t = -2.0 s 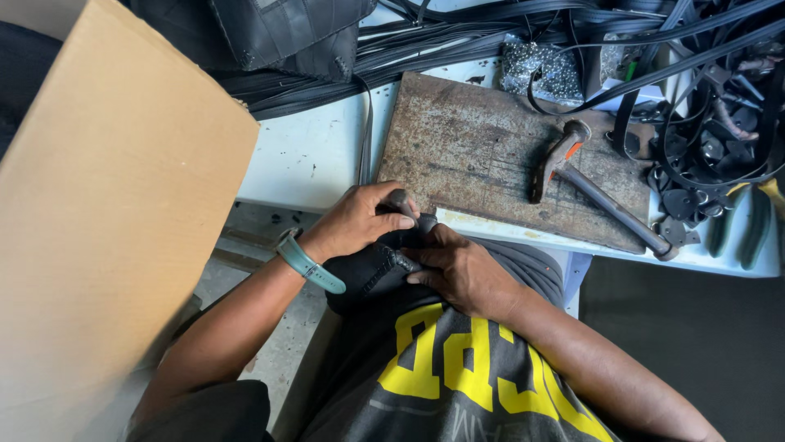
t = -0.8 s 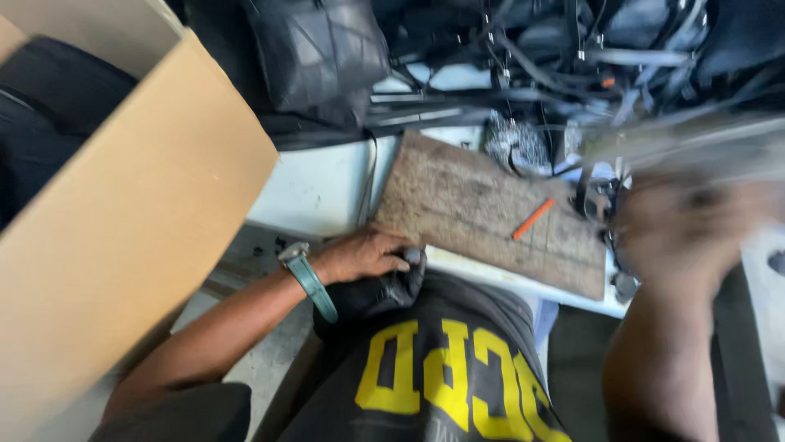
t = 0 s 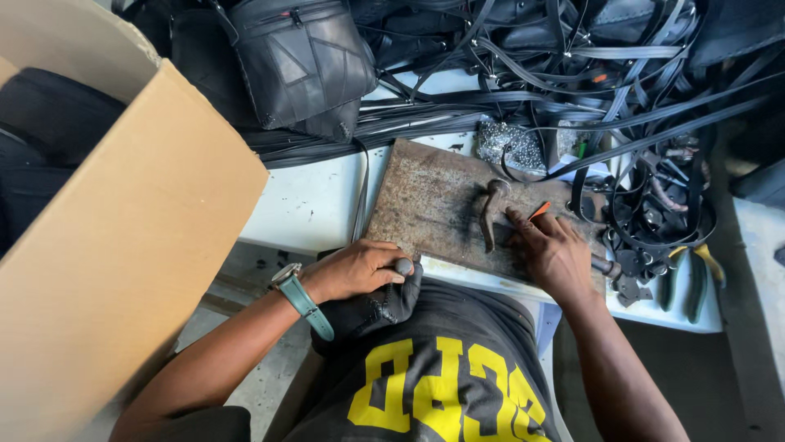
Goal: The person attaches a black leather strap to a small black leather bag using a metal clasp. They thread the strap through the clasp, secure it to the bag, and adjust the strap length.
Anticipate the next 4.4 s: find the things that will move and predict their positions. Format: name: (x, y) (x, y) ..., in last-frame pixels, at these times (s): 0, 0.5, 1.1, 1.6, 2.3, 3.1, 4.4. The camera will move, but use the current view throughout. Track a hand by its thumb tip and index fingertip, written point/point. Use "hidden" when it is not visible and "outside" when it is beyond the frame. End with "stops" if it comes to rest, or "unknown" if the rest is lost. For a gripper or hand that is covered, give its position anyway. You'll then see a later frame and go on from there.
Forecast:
metal hammer: (530, 233) (532, 237) (532, 237) (518, 216) (719, 200) (538, 229) (604, 222)
metal rivet punch: (404, 268) (385, 243) (372, 258) (385, 255) (383, 252) (418, 155) (448, 142)
small black leather bag with red lining: (374, 304) (370, 307) (365, 310) (373, 294) (370, 291) (356, 295) (376, 202)
left hand: (401, 280)/(409, 266) (396, 261)/(399, 256) (380, 273)/(383, 262) (385, 266)/(392, 251) (380, 261)/(383, 247) (403, 165)/(406, 156) (347, 243)/(341, 156)
right hand: (524, 244)/(512, 211) (438, 314)/(413, 278) (429, 302)/(393, 282) (523, 227)/(528, 215) outside (546, 258)/(550, 229) (439, 234)/(458, 165)

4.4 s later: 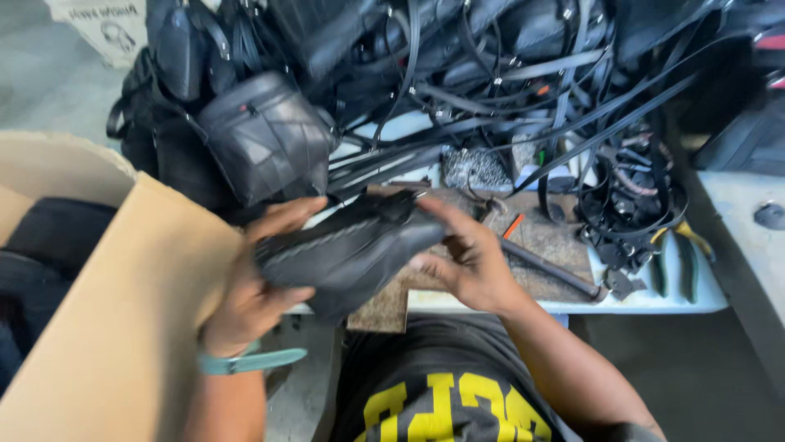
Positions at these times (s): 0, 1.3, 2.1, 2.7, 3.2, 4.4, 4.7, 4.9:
small black leather bag with red lining: (350, 252) (393, 238) (407, 267) (431, 263) (445, 261) (438, 257) stops
left hand: (313, 299)/(298, 221) (349, 217)/(352, 202) (370, 248)/(389, 241) (392, 283)/(372, 248) (406, 302)/(379, 267) (356, 159)/(359, 156) (354, 165)/(352, 152) (354, 265)/(328, 280)
right hand: (410, 271)/(415, 205) (523, 225)/(487, 192) (474, 270)/(474, 246) (534, 275)/(527, 225) (584, 264)/(575, 240) (471, 237)/(468, 224) stops

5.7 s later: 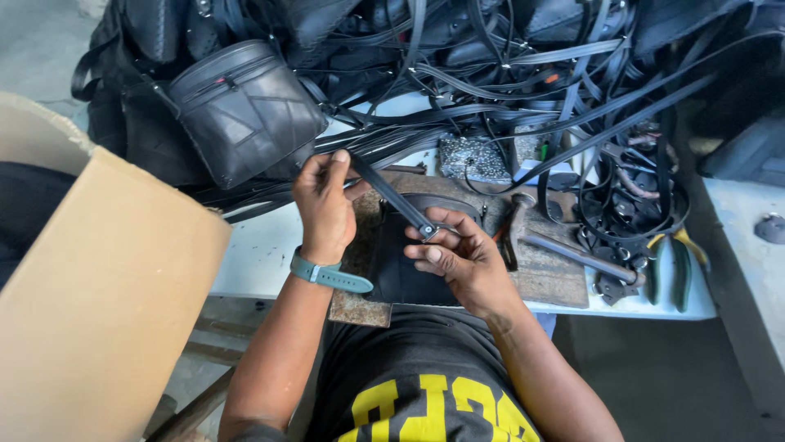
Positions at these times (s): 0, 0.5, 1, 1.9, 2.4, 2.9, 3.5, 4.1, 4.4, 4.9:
small black leather bag with red lining: (411, 260) (411, 260) (411, 260) (411, 260) (411, 260) (411, 260) (411, 260) (411, 260) (432, 258) (425, 267)
black leather strap with metal buckle: (390, 196) (399, 200) (303, 278) (304, 250) (463, 225) (454, 237) (472, 214) (488, 205) (291, 179) (375, 211)
left hand: (341, 154)/(343, 165) (375, 189)/(374, 180) (423, 305)/(421, 298) (471, 283)/(448, 262) (305, 177)/(302, 171) (377, 205)/(374, 207) (290, 157)/(278, 160) (462, 215)/(470, 198) (433, 187)/(437, 179) (374, 104)/(382, 98)
right hand: (433, 250)/(431, 214) (431, 243)/(423, 231) (403, 305)/(416, 280) (475, 267)/(489, 269) (611, 266)/(604, 285) (524, 264)/(532, 271) (667, 286)/(664, 291) (496, 182)/(481, 192) (470, 208)/(467, 206) (490, 232)/(491, 226)

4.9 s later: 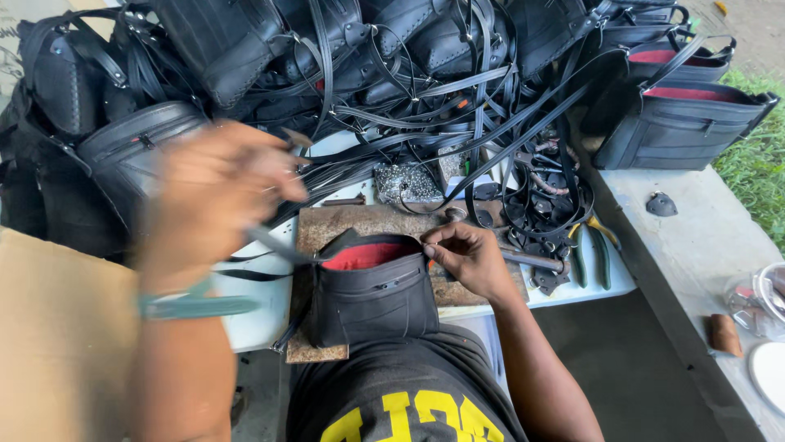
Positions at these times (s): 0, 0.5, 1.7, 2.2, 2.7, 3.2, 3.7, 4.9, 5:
small black leather bag with red lining: (372, 292) (361, 327) (369, 330) (384, 338) (385, 341) (393, 335) (400, 335) (361, 333) (356, 339)
black leather strap with metal buckle: (280, 248) (221, 270) (217, 262) (203, 255) (199, 254) (201, 253) (221, 246) (435, 255) (452, 251)
left hand: (282, 154)/(290, 147) (402, 275)/(404, 264) (411, 282)/(410, 277) (411, 290)/(405, 278) (409, 291)/(404, 278) (419, 294)/(421, 272) (419, 299)/(413, 276) (406, 285)/(392, 269) (398, 284)/(385, 271)
right hand: (429, 249)/(429, 244) (422, 283)/(433, 264) (421, 296)/(423, 276) (419, 290)/(422, 280) (419, 290)/(426, 277) (425, 285)/(429, 267) (423, 285)/(425, 264) (490, 226)/(477, 221) (566, 210)/(551, 211)

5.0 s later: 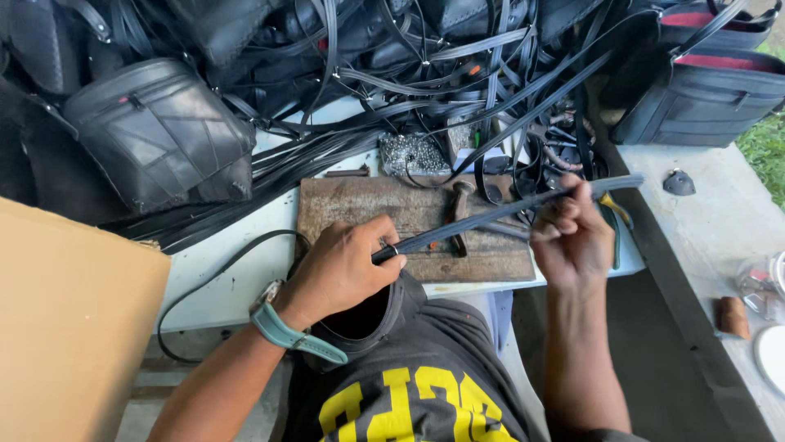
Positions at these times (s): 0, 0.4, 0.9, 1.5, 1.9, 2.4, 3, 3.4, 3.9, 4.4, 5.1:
small black leather bag with red lining: (363, 319) (354, 307) (354, 300) (359, 313) (364, 325) (360, 317) (353, 313) (350, 310) (353, 308) (358, 303) (368, 302)
black leather strap with metal buckle: (460, 226) (409, 273) (432, 281) (466, 195) (445, 243) (430, 229) (460, 201) (409, 236) (461, 189) (459, 196) (409, 221)
left hand: (404, 260)/(390, 245) (390, 249)/(374, 240) (379, 232)/(364, 225) (400, 257)/(384, 245) (413, 270)/(400, 258) (406, 259)/(395, 254) (398, 248)/(392, 244) (399, 244)/(395, 243) (396, 242)/(393, 243) (371, 220)/(385, 206) (383, 176)/(386, 173)
right hand: (581, 186)/(566, 186) (523, 289)/(440, 345) (499, 361)/(476, 378) (642, 73)/(616, 80) (530, 216)/(522, 215) (493, 210)/(484, 213) (615, 110)/(604, 96) (430, 241)/(423, 247) (580, 123)/(564, 118) (542, 139)/(539, 134) (408, 237)/(399, 236)

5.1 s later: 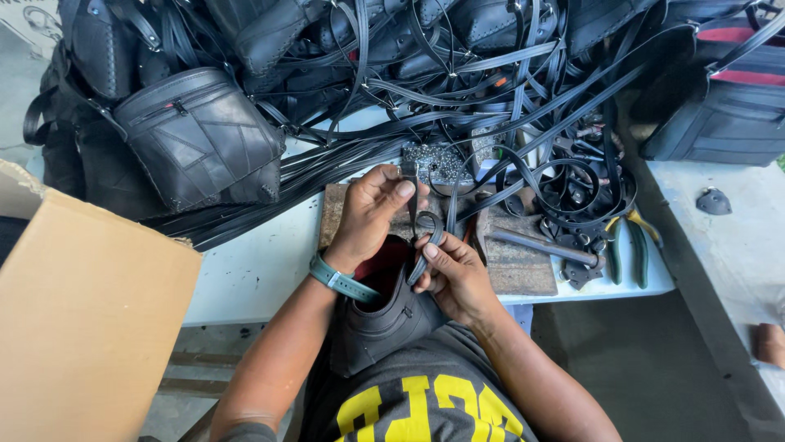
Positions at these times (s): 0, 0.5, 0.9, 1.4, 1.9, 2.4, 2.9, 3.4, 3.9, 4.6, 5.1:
black leather strap with metal buckle: (432, 231) (437, 225) (473, 181) (464, 183) (463, 189) (474, 180) (476, 193) (442, 203) (439, 204) (426, 202) (448, 160)
left hand: (408, 186)/(411, 182) (398, 184)/(407, 184) (412, 198)/(416, 198) (420, 206)/(426, 207) (430, 215)/(435, 220) (434, 206)/(430, 201) (438, 209)/(441, 196) (436, 212)/(436, 182) (426, 199)/(419, 202) (376, 211)/(373, 159) (211, 80)/(186, 38)
right hand: (430, 247)/(420, 245) (435, 236)/(427, 233) (463, 184)/(459, 175) (459, 184)/(450, 178) (462, 193)/(456, 183) (464, 190)/(461, 181) (483, 206)/(504, 171) (438, 218)/(435, 197) (419, 215)/(429, 183) (432, 214)/(438, 191) (465, 189)/(474, 166)

